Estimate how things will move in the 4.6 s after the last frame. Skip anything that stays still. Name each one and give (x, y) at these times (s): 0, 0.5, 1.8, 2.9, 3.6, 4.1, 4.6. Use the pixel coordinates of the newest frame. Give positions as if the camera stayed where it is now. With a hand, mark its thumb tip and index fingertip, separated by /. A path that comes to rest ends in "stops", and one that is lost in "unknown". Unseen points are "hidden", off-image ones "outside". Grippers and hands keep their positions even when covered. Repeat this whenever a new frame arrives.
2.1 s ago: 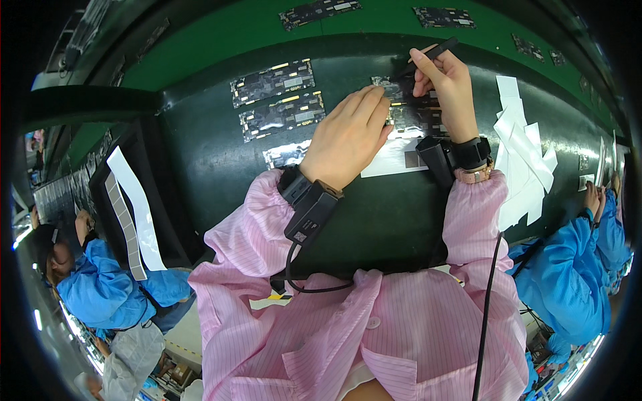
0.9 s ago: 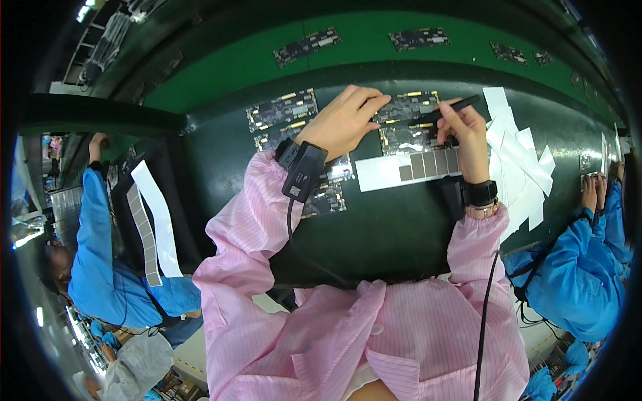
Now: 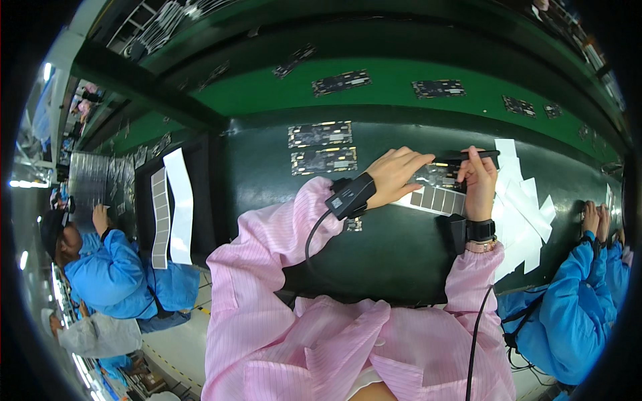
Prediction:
black tweezers: (465, 156) (464, 159) (423, 186) (453, 171) (453, 186) (465, 177) (460, 163)
black circuit board: (439, 173) (387, 52) stops
black circuit board: (438, 88) (438, 88) (424, 85) (430, 135) stops
left hand: (419, 195)/(431, 157) (377, 71)/(360, 36) (411, 96)/(415, 72) (412, 234)/(422, 207) (417, 232)/(425, 202) (417, 228)/(427, 200) (419, 210)/(427, 179)
right hand: (474, 148)/(466, 152) (469, 152)/(462, 153) (415, 187)/(414, 189) (449, 171)/(444, 170) (443, 186)/(444, 184) (453, 176)/(454, 175) (452, 159)/(453, 160)

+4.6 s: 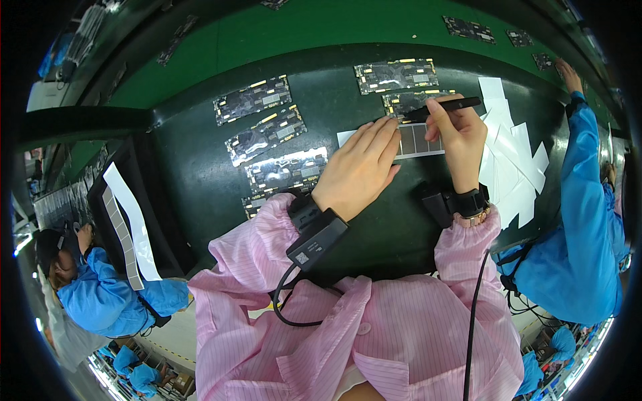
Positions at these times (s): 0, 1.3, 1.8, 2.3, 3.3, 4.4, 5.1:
black tweezers: (439, 108) (446, 122) (428, 133) (432, 130) (429, 82) (441, 128) (434, 135)
left hand: (392, 168)/(398, 131) (397, 174)/(401, 135) (388, 196)/(392, 159) (387, 194)/(393, 158) (397, 151)/(398, 120) (391, 181)/(396, 147) (391, 194)/(396, 163)
right hand: (428, 103)/(429, 104) (432, 121)/(433, 118) (413, 135)/(414, 129) (416, 130)/(416, 127) (416, 79)/(419, 81) (425, 129)/(427, 125) (418, 136)/(420, 131)

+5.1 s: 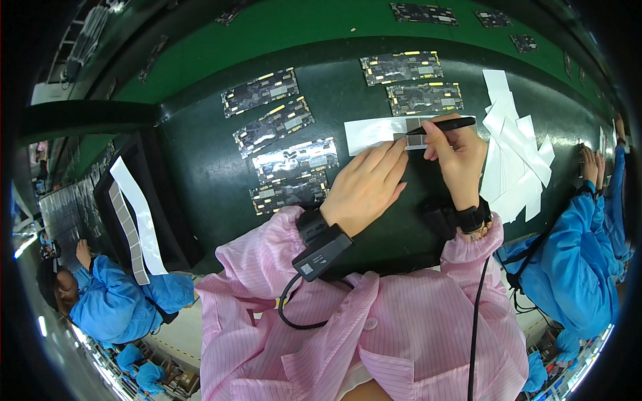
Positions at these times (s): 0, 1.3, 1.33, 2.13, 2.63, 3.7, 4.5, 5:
black tweezers: (440, 126) (414, 52) (414, 52) (427, 46) (434, 124) (442, 63) (398, 29) (408, 23)
left hand: (398, 185)/(403, 154) (385, 131)/(379, 96) (385, 131)/(379, 96) (389, 123)/(381, 90) (396, 185)/(401, 157) (397, 172)/(402, 146) unknown
right hand: (425, 127)/(426, 122) (404, 47)/(402, 57) (404, 47)/(402, 57) (415, 43)/(414, 51) (420, 126)/(422, 120) (434, 55)/(433, 66) (385, 24)/(392, 35) (394, 17)/(398, 30)

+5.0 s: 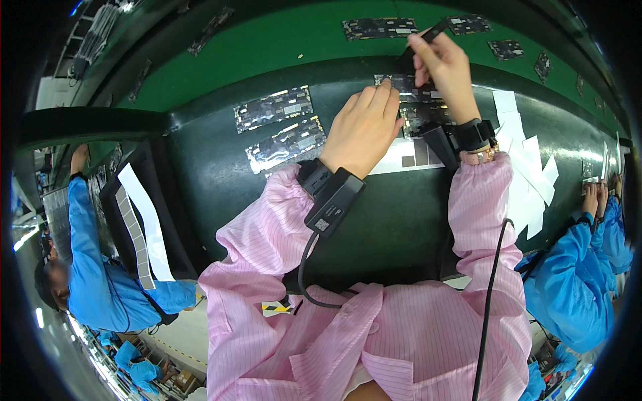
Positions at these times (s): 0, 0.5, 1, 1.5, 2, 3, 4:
black tweezers: (422, 43) (485, 97) (489, 105) (464, 118) (461, 119) (459, 130) (465, 133)
black circuit board: (428, 118) (428, 118) (451, 124) outside outside stops
black circuit board: (409, 88) (361, 34) (242, 23) stops
black circuit board: (379, 28) (379, 28) (379, 28) (379, 28) (373, 27) (412, 103) (412, 103)
black circuit board: (286, 144) (286, 144) (286, 144) (286, 144) (286, 144) (292, 156) (427, 134)
left hand: (397, 124)/(394, 91) (334, 54)/(330, 25) (423, 141)/(431, 109) (351, 1)/outside (345, 44)/(343, 15) (297, 157)/(291, 127) (411, 152)/(413, 123)
right hand: (409, 37)/(412, 50) (484, 90)/(474, 94) (498, 97)/(485, 103) (461, 113)/(454, 121) (459, 112)/(452, 120) (460, 122)/(452, 132) (462, 126)/(455, 135)

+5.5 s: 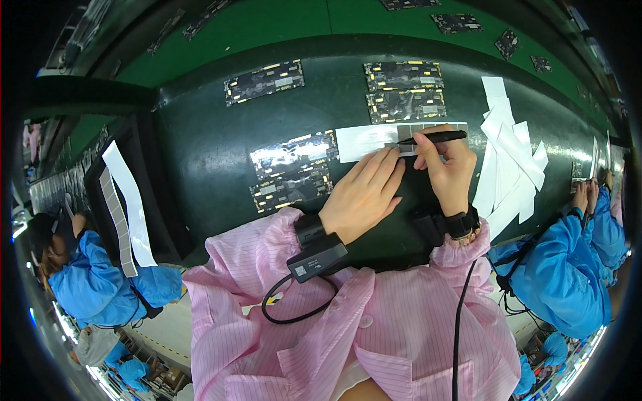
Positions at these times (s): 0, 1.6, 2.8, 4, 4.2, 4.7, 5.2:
black tweezers: (432, 137) hidden (427, 137) (418, 71) (417, 71) (425, 74) (433, 139)
left hand: (395, 199)/(401, 163) (390, 177)/(389, 135) (390, 196)/(396, 166) (388, 151)/(389, 119) (386, 150)/(388, 118) (387, 148)/(385, 113) (388, 200)/(396, 171)

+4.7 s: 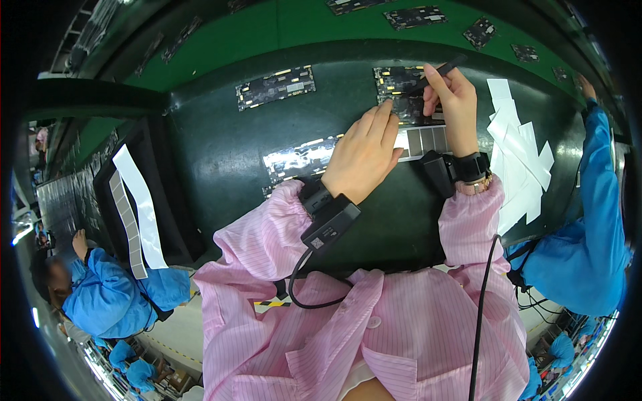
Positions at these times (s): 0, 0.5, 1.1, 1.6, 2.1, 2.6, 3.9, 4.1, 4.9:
black tweezers: (431, 77) (440, 141) (437, 144) (457, 96) (421, 63) (421, 62) (430, 131) (428, 135) (446, 81)
left hand: (396, 151)/(394, 116) (398, 202)/(406, 173) (400, 199)/(406, 170) (405, 184)/(410, 157) (394, 135)/(393, 106) (393, 134)/(392, 106) (390, 202)/(395, 175) stops
right hand: (426, 68)/(425, 82) (427, 143)/(428, 138) (425, 145)/(426, 140) (450, 91)/(445, 99) (415, 54)/(416, 68) (413, 55)/(413, 67) (416, 132)/(417, 132) (414, 137)/(417, 134) (431, 82)/(432, 81)

